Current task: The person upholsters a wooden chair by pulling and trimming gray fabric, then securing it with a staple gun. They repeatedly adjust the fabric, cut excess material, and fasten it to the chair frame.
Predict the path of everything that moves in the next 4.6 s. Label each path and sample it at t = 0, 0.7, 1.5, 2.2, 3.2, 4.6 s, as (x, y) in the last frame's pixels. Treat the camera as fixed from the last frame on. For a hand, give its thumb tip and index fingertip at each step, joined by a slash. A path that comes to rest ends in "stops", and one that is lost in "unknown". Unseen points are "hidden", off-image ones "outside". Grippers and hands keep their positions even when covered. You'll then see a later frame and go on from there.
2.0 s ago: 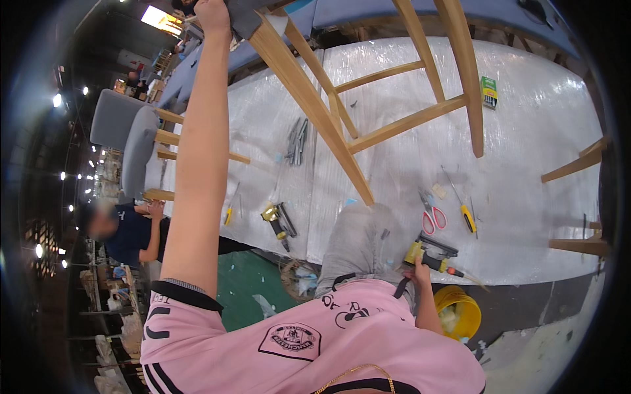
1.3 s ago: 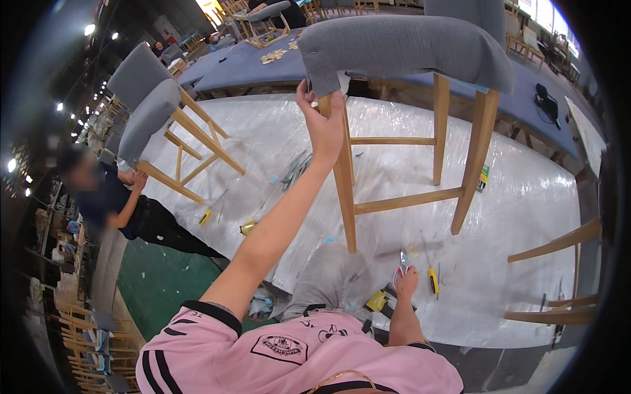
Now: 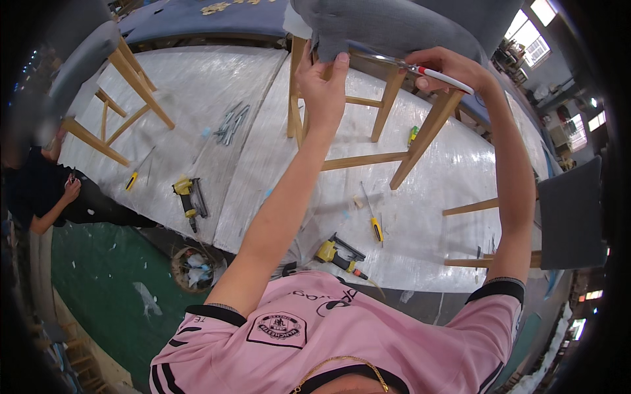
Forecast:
red and white scissors: (414, 69) (394, 59) (393, 60) (376, 56) (409, 71) (402, 62)
left hand: (345, 56)/(345, 59) (341, 56)/(342, 64) (342, 57)/(345, 66) (342, 60)/(342, 68) (327, 86)/(331, 82) (346, 57)/(350, 59)
right hand: (412, 88)/(403, 67) (393, 80)/(383, 58) (388, 79)/(386, 65) (371, 79)/(367, 59) (402, 93)/(400, 69) (396, 78)/(393, 63)

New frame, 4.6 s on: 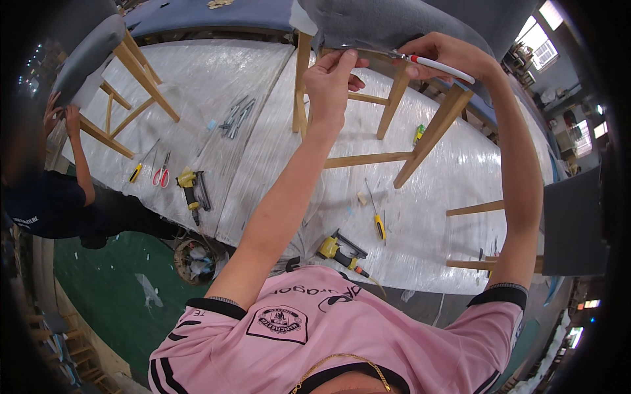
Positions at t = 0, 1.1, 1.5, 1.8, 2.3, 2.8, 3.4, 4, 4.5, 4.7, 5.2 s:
wooden chair with gray upholstery: (394, 39) (391, 39) (389, 37) (390, 35) (390, 32) (400, 48) (395, 74) (394, 80) (396, 67) (393, 55) (397, 64)
red and white scissors: (409, 58) (415, 57) (411, 56) (407, 55) (397, 55) (456, 61) (465, 76) (463, 89) (408, 114) (397, 121) (394, 118)
left hand: (352, 52)/(357, 54) (352, 53)/(357, 55) (353, 53)/(357, 55) (351, 54)/(356, 55) (352, 58)/(355, 59) (295, 87)/(299, 86) (325, 101)/(322, 106) (322, 108)/(317, 116) (331, 88)/(329, 89) (330, 82)/(331, 84) (322, 88)/(324, 90)
right hand: (403, 75)/(400, 60) (410, 75)/(403, 63) (404, 78)/(400, 58) (400, 75)/(394, 58) (391, 71)/(391, 60) (437, 76)/(429, 59) (452, 86)/(442, 72) (445, 94)/(443, 84) (393, 137)/(395, 114) (376, 142)/(388, 121) (372, 141)/(385, 119)

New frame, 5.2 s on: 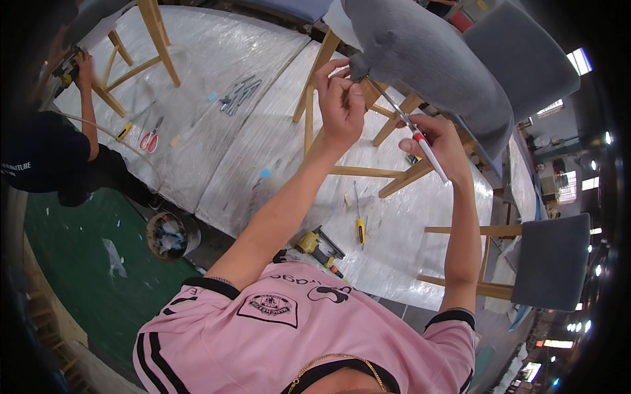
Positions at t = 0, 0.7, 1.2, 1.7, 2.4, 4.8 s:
wooden chair with gray upholstery: (429, 84) (448, 151) (482, 150) (482, 147) (481, 144) (455, 208)
red and white scissors: (415, 132) (438, 259) (457, 279) (479, 261) (487, 252) hidden
left hand: (358, 86)/(357, 88) (411, 131)/(406, 128) (494, 177)/(482, 159) (485, 184)/(470, 189) (485, 189)/(473, 190) (482, 215)/(485, 206)
right hand: (393, 148)/(404, 130) (442, 257)/(436, 244) (459, 280)/(455, 263) (477, 264)/(471, 248) (483, 252)/(480, 245) (479, 215)/(478, 207)

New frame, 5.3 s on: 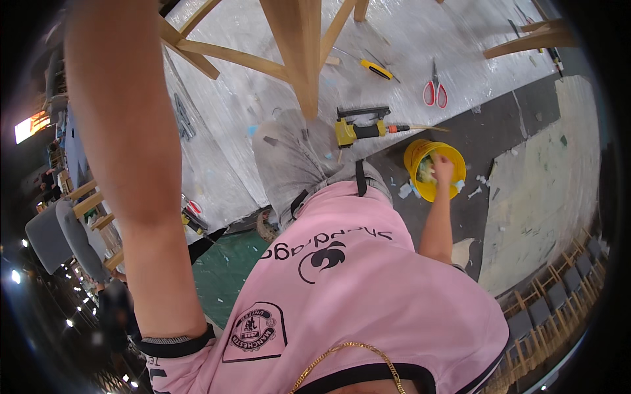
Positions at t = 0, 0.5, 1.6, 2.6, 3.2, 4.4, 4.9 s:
wooden chair with gray upholstery: outside outside (103, 39) (108, 43) (112, 44) (114, 29) (129, 49)
yellow-handled screwdriver: (368, 65) (368, 62) (111, 79) (122, 139) (145, 136) (147, 113) (119, 135)
right hand: (435, 154)/(434, 157) (369, 76)/(374, 70) (266, 54)/(255, 21) (213, 105)/(199, 79) (218, 108)/(203, 81) (200, 101)/(190, 76) (215, 97)/(202, 64)

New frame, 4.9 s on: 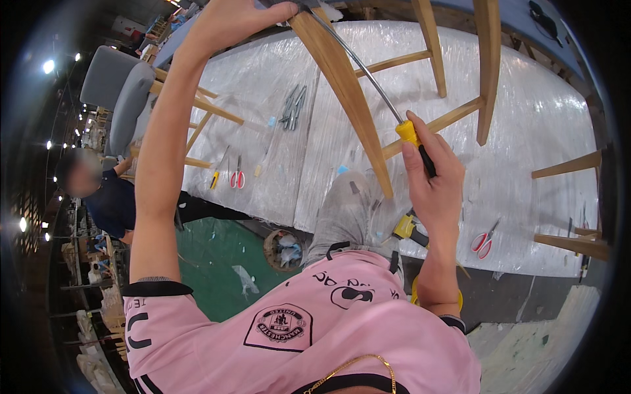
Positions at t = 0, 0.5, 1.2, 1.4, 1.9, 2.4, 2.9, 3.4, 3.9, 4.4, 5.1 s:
wooden chair with gray upholstery: (385, 54) (388, 52) (390, 46) (390, 44) (381, 46) (380, 53) (381, 49) (387, 37) stops
yellow-handled screwdriver: (399, 120) (413, 127) (394, 127) (386, 121) (397, 132) (398, 138) (391, 146) (372, 133) (372, 129) (411, 133) (415, 135)
left hand: (292, 8)/outside (291, 10)/outside (293, 14)/outside (298, 18)/outside (294, 27)/outside (288, 30)/outside (284, 32)/outside (286, 37)/outside (307, 8)/outside outside outside
right hand: (405, 145)/(411, 116) (417, 152)/(424, 122) (397, 150)/(403, 124) (384, 142)/(390, 120) (401, 158)/(408, 128) (402, 161)/(408, 133) (396, 170)/(402, 140) (373, 156)/(378, 134) (373, 150)/(377, 127) (414, 156)/(422, 129) (418, 159)/(427, 130)

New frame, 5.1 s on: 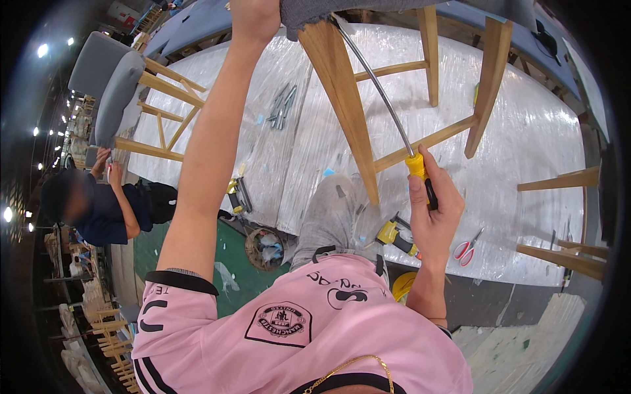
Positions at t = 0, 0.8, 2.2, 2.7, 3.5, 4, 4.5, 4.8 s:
wooden chair with gray upholstery: (394, 54) (387, 43) (371, 41) (380, 38) (381, 24) outside (428, 18) (425, 25)
yellow-handled screwdriver: (410, 152) (378, 129) (397, 143) (396, 140) (400, 143) (381, 103) (415, 169) (429, 178)
left hand: outside outside outside outside outside outside outside (369, 42)/(394, 12)
right hand: (412, 176)/(423, 147) (378, 151)/(383, 129) (399, 160)/(405, 135) (400, 162)/(404, 137) (404, 166)/(409, 142) (383, 122)/(388, 99) (372, 186)/(395, 167) (391, 190)/(417, 178)

